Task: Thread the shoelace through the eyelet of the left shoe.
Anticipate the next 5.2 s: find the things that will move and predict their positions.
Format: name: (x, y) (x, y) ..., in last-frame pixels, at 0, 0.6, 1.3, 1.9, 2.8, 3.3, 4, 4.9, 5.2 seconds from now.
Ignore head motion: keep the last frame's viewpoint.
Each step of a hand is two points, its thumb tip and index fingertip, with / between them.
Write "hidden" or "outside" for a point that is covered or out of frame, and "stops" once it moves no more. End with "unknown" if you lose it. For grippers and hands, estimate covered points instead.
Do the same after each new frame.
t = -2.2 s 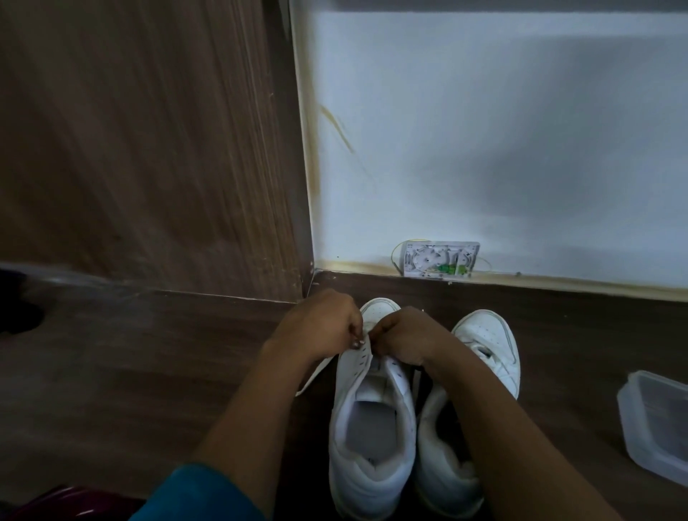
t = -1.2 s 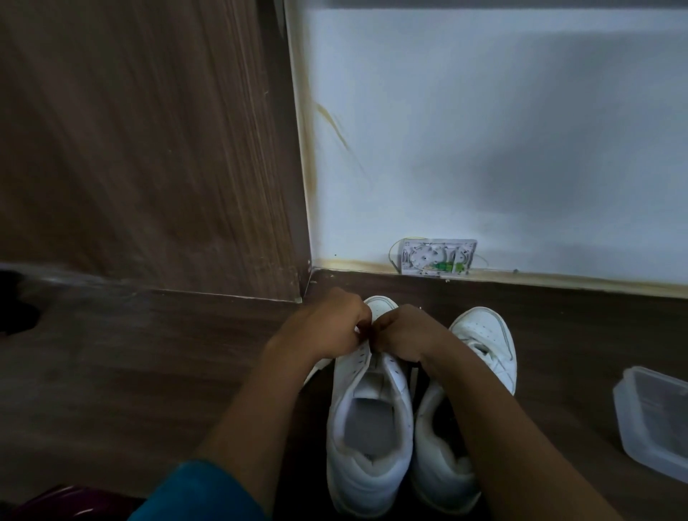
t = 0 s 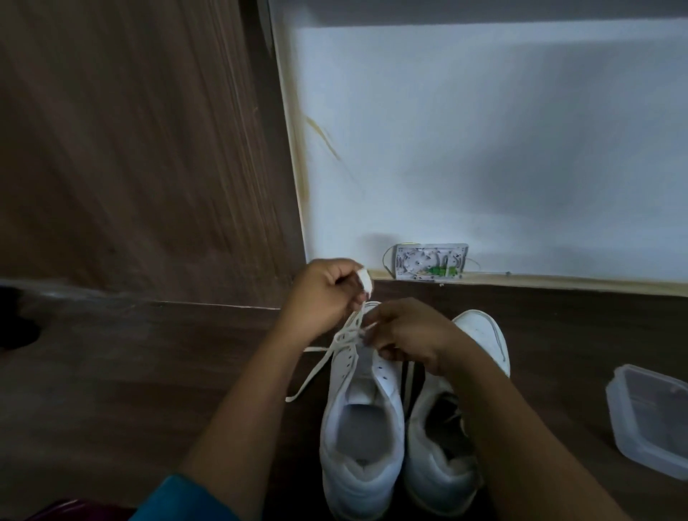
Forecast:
white sneaker: (363, 415) (361, 415) (361, 413) (365, 410) (367, 408) (366, 406) (380, 413) stops
white shoelace: (348, 329) (357, 316) (369, 303) (377, 315) (391, 338) (379, 299) (383, 327) (368, 339) (368, 344)
left hand: (354, 284)/(370, 292) (361, 266)/(372, 281) (368, 260)/(375, 282) (366, 340)/(373, 323) (372, 327)/(375, 326) (341, 286)/(335, 282) (371, 338)/(374, 344) (359, 337)/(365, 326) (357, 351)/(371, 348)
right hand: (368, 342)/(359, 335) (360, 330)/(359, 332) (362, 336)/(360, 342) (364, 289)/(369, 309) (415, 334)/(415, 330) (406, 346)/(410, 352) (387, 322)/(392, 329) (386, 327)/(374, 330) (386, 325)/(376, 331)

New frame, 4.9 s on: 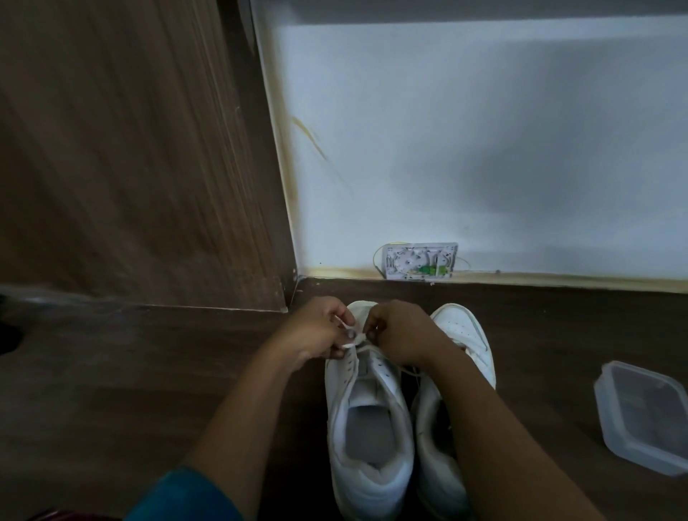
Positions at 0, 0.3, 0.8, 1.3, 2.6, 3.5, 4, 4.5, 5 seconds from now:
white shoelace: (357, 339) (357, 345) (364, 342) (383, 315) (356, 311) (375, 323) (374, 324) (362, 321) (373, 310)
left hand: (348, 338)/(354, 327) (346, 352)/(360, 349) (356, 323)/(357, 335) (370, 269)/(370, 317) (318, 273)/(316, 261) (361, 347)/(371, 342) (357, 336)/(361, 343) (344, 272)/(355, 273) (370, 304)/(379, 320)
right hand: (374, 327)/(363, 330) (375, 326)/(366, 332) (365, 338)/(365, 336) (391, 262)/(401, 278) (398, 286)/(395, 293) (386, 327)/(384, 318) (384, 347)/(375, 329) (370, 341)/(362, 330) (377, 281)/(373, 270)

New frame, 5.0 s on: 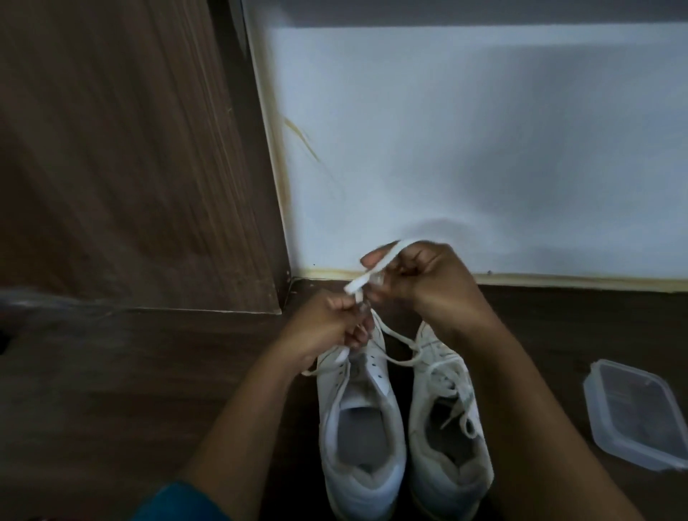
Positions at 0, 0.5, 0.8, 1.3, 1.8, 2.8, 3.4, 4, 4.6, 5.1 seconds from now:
white shoelace: (367, 312) (366, 314) (375, 316) (360, 317) (373, 322) (350, 343) (359, 347) (363, 350) (387, 338) (377, 356)
left hand: (364, 306)/(373, 321) (354, 355)/(375, 340) (371, 329)/(381, 331) (363, 270)/(370, 277) (377, 274)/(387, 287) (338, 335)/(340, 343) (337, 335)/(337, 341) (344, 339)/(340, 342) (348, 338)/(357, 335) (346, 336)/(362, 336)
right hand: (370, 282)/(366, 272) (365, 317)/(363, 320) (371, 277)/(377, 288) (369, 373)/(370, 359) (362, 376)/(370, 359) (348, 341)/(357, 340) (370, 349)/(368, 348) (376, 370)/(373, 368) (383, 306)/(386, 326) (364, 337)/(368, 343)

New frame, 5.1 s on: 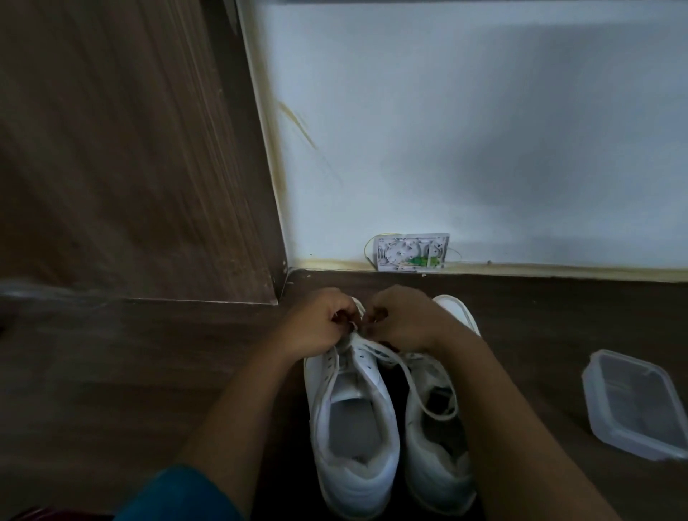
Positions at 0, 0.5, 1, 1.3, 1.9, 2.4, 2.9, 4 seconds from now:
white shoelace: (373, 346) (359, 342) (355, 341) (356, 345) (354, 342) (355, 347) (361, 345) (367, 357)
left hand: (342, 326)/(358, 325) (326, 325)/(338, 316) (333, 337)/(338, 332) (336, 332)/(339, 330) (327, 333)/(338, 327) (342, 334)/(343, 329) (340, 336)/(349, 338) (350, 356)/(342, 360)
right hand: (360, 327)/(364, 333) (362, 323)/(359, 331) (361, 325)/(353, 328) (351, 331)/(352, 339) (361, 331)/(356, 332) (351, 324)/(363, 336) (358, 328)/(358, 330) (372, 356)/(376, 358)

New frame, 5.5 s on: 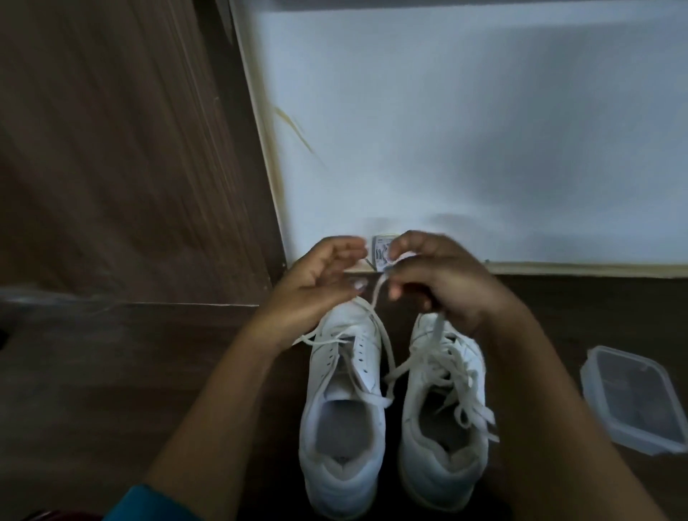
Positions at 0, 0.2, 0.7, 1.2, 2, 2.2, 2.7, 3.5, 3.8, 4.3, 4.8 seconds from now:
white shoelace: (375, 321) (368, 305) (367, 306) (376, 382) (368, 386) (368, 386) (326, 330) (307, 319) (324, 303) (336, 327) (316, 350)
left hand: (371, 292)/(372, 253) (351, 259)/(359, 260) (342, 277)/(359, 250) (346, 361)/(338, 356) (319, 352)/(329, 348) (319, 350)/(326, 350) (332, 316)/(338, 309) (243, 217)/(244, 255) (281, 252)/(290, 271) (331, 316)/(335, 338) (326, 314)/(340, 305)
right hand: (389, 274)/(388, 259) (388, 263)/(390, 258) (413, 223)/(401, 221) (353, 343)/(345, 344) (337, 340)/(328, 338) (332, 345)/(330, 335) (327, 252)/(326, 262) (322, 333)/(312, 325) (326, 301)/(325, 308) (351, 263)/(348, 277) (337, 376)/(347, 357)

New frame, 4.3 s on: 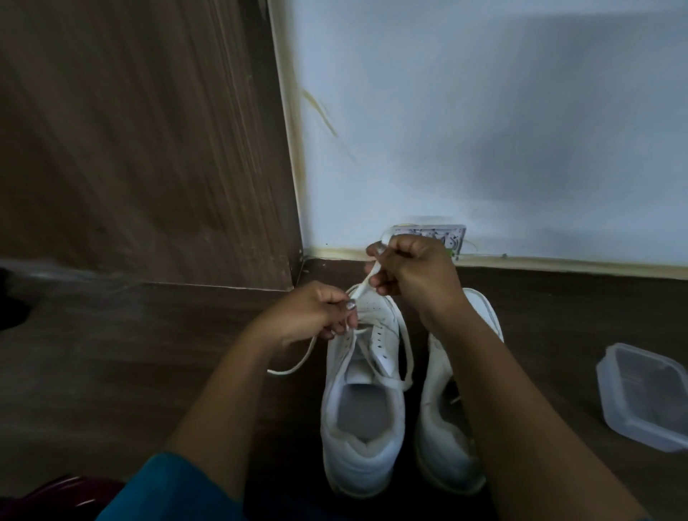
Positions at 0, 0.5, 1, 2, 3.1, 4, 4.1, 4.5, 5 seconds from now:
white shoelace: (358, 313) (337, 334) (361, 322) (345, 322) (337, 339) (368, 329) stops
left hand: (352, 301)/(357, 323) (346, 300)/(363, 291) (388, 264)/(398, 251) (339, 284)/(343, 284) (339, 309)/(360, 307) (364, 339)/(371, 330) (362, 339)/(371, 333) (367, 340)/(371, 328) (369, 340)/(369, 339)
right hand: (377, 249)/(372, 263) (357, 361)/(367, 342) (383, 252)/(384, 256) (382, 270)/(388, 288) (351, 352)/(392, 347) (397, 340)/(402, 340) (398, 340)/(402, 339) (397, 335)/(399, 336) (400, 336)/(404, 338)

